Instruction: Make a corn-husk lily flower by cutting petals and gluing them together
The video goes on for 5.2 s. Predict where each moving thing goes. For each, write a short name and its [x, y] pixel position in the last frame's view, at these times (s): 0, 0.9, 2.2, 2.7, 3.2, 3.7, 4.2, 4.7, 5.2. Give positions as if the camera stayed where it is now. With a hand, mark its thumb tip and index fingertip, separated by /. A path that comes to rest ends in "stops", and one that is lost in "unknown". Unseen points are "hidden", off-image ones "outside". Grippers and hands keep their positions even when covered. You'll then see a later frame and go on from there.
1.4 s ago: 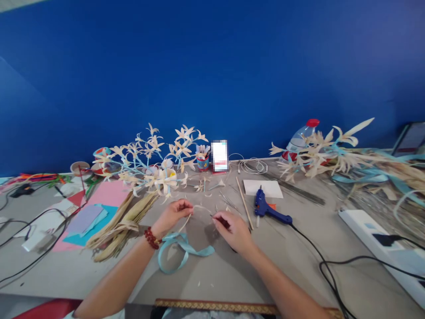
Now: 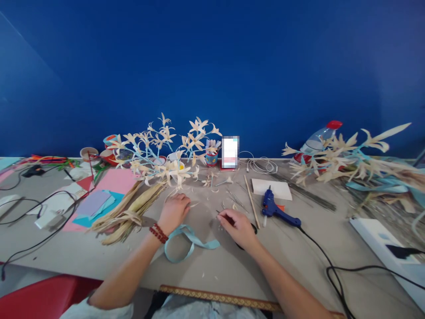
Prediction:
bundle of dried corn husks: [118, 213] [118, 213] hidden [98, 248] [115, 270] [144, 249] [155, 242] [156, 237] [156, 236]
thin curved husk offcut: [191, 205] [168, 203] stops
left hand: [189, 207]/[190, 206] [172, 217]/[173, 217] unknown
right hand: [219, 216]/[219, 222] [220, 216]/[219, 221] [219, 215]/[218, 220] [200, 242]/[197, 238] [172, 266]/[164, 256] [186, 261]/[179, 262] [205, 244]/[199, 258] [199, 243]/[196, 244] [199, 245]/[196, 247]

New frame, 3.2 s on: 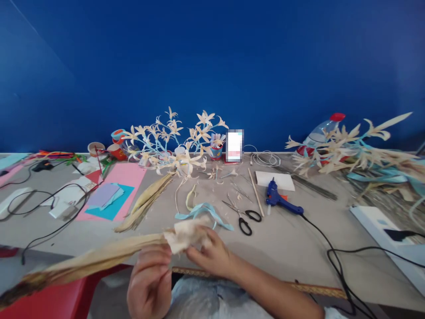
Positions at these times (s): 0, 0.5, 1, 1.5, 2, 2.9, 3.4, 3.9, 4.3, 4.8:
bundle of dried corn husks: [136, 245] [162, 225] [170, 219] [170, 216] [171, 215] [133, 222] [136, 216] [139, 211] [141, 207] [141, 207]
single wide corn husk leaf: hidden hidden hidden hidden hidden [200, 225] [280, 193] [249, 215] [231, 210] [224, 207]
left hand: [165, 273]/[164, 269] [192, 236]/[191, 224] [191, 222]/[190, 215] [194, 221]/[192, 211] [205, 227]/[201, 226] [159, 225]/[155, 223] unknown
right hand: [186, 245]/[178, 236] [200, 238]/[193, 240] [217, 224]/[210, 237] [211, 224]/[207, 226] [211, 225]/[208, 228] [197, 242]/[190, 270] [271, 208]/[264, 231] [253, 207]/[237, 209] [233, 216]/[228, 219] [226, 226]/[227, 226]

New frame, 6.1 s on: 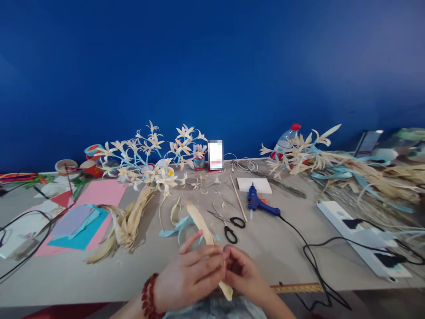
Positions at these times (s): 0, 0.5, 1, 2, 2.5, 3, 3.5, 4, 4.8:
black-handled scissors: [227, 223] [227, 223] [227, 224] [239, 238] [227, 251] [232, 255] [250, 257] [261, 249] [259, 251]
light blue ribbon: [181, 227] [181, 227] [181, 227] [181, 227] [181, 227] [181, 227] [181, 227] [181, 227] [175, 235]
single wide corn husk leaf: [207, 237] [187, 248] [189, 240] [200, 233] [204, 239] [207, 240] [213, 243] [192, 238] [157, 252]
left hand: [219, 271]/[228, 270] [181, 254]/[190, 251] [191, 234]/[190, 241] [204, 225]/[201, 229] [211, 230]/[208, 232] [215, 231]/[210, 235] [224, 234]/[217, 236] [193, 236]/[192, 240] [154, 255]/[163, 251]
right hand: [222, 272]/[225, 266] [232, 240]/[231, 233] [237, 232]/[236, 222] [234, 243]/[240, 247] [226, 262]/[233, 262] [229, 263]/[243, 268] [245, 263]/[262, 273] [273, 260]/[270, 252] [180, 251]/[179, 233]

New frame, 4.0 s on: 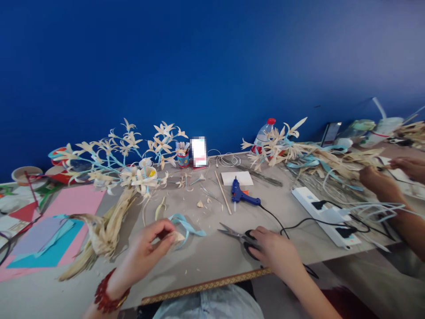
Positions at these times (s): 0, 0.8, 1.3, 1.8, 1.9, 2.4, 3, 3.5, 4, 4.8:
light blue ribbon: [183, 225] [158, 235] [147, 233] stops
single wide corn husk leaf: [174, 237] [136, 255] [186, 260] [194, 236] [193, 235] [201, 223] [178, 241] [192, 237] [191, 238] [196, 242]
left hand: [175, 235]/[174, 240] [132, 261]/[142, 255] [199, 297]/[212, 298] [194, 258]/[196, 246] [197, 250]/[199, 252] [194, 241]/[192, 232] [187, 244]/[193, 227] [193, 246]/[195, 242] [192, 245]/[192, 246] [193, 246]/[192, 248]
right hand: [254, 246]/[251, 239] [165, 251]/[163, 233] [198, 265]/[198, 264] [202, 254]/[206, 255] [203, 252]/[207, 256] [208, 245]/[210, 251] [200, 248]/[199, 247] [196, 250]/[201, 254] [195, 251]/[200, 247] [195, 252]/[203, 251]

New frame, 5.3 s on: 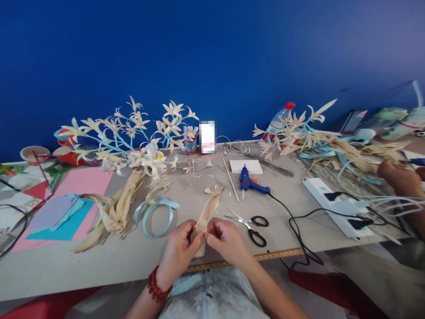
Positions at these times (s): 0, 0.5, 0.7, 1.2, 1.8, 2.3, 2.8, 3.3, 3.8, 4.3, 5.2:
single wide corn husk leaf: [205, 223] [156, 257] [154, 210] [143, 193] stops
narrow corn husk strip: hidden [285, 206] [277, 208] [234, 217] [203, 190] [207, 189] [219, 203] [226, 203] [230, 210] [204, 221] [222, 219]
wooden stick: [231, 180] [231, 180] [231, 180] [231, 180] [228, 172] [234, 184] [195, 203] [198, 205] [198, 210] [202, 219] [216, 220]
left hand: [201, 232]/[202, 236] [162, 255]/[161, 254] [151, 219]/[151, 214] [200, 232]/[202, 229] [196, 205]/[195, 207] [195, 201]/[194, 205] [202, 214]/[198, 219] [204, 220]/[201, 224] [203, 222]/[201, 226] [201, 224]/[198, 230] [199, 221]/[197, 226]
right hand: [206, 236]/[209, 240] [289, 199]/[291, 201] [281, 206]/[283, 209] [232, 218]/[235, 226] [233, 184]/[232, 181] [235, 184]/[232, 172] [204, 217]/[205, 223] [206, 218]/[207, 231] [205, 223]/[206, 240] [205, 222]/[212, 245] [218, 222]/[218, 246]

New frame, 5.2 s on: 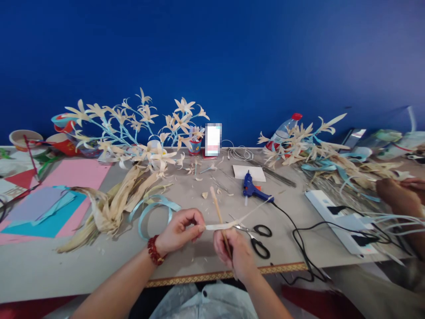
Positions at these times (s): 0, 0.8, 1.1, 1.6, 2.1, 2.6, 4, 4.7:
narrow corn husk strip: [229, 225] [210, 238] [216, 229] [207, 238] [209, 236] [211, 230] [212, 233] [218, 233]
wooden stick: [222, 226] [209, 231] [207, 223] [206, 229] [207, 228] [205, 221] [214, 226] [211, 228]
left hand: [204, 226]/[201, 231] [205, 238]/[204, 242] [206, 233]/[201, 236] [205, 238]/[202, 241] [204, 236]/[202, 240] [204, 234]/[201, 239] [205, 238]/[204, 240] [207, 239]/[204, 240]
right hand: [225, 229]/[223, 256] [216, 237]/[222, 265] [215, 232]/[212, 256] [212, 235]/[219, 261] [215, 234]/[220, 261] [209, 236]/[212, 256] [219, 234]/[225, 263] [217, 238]/[223, 265]

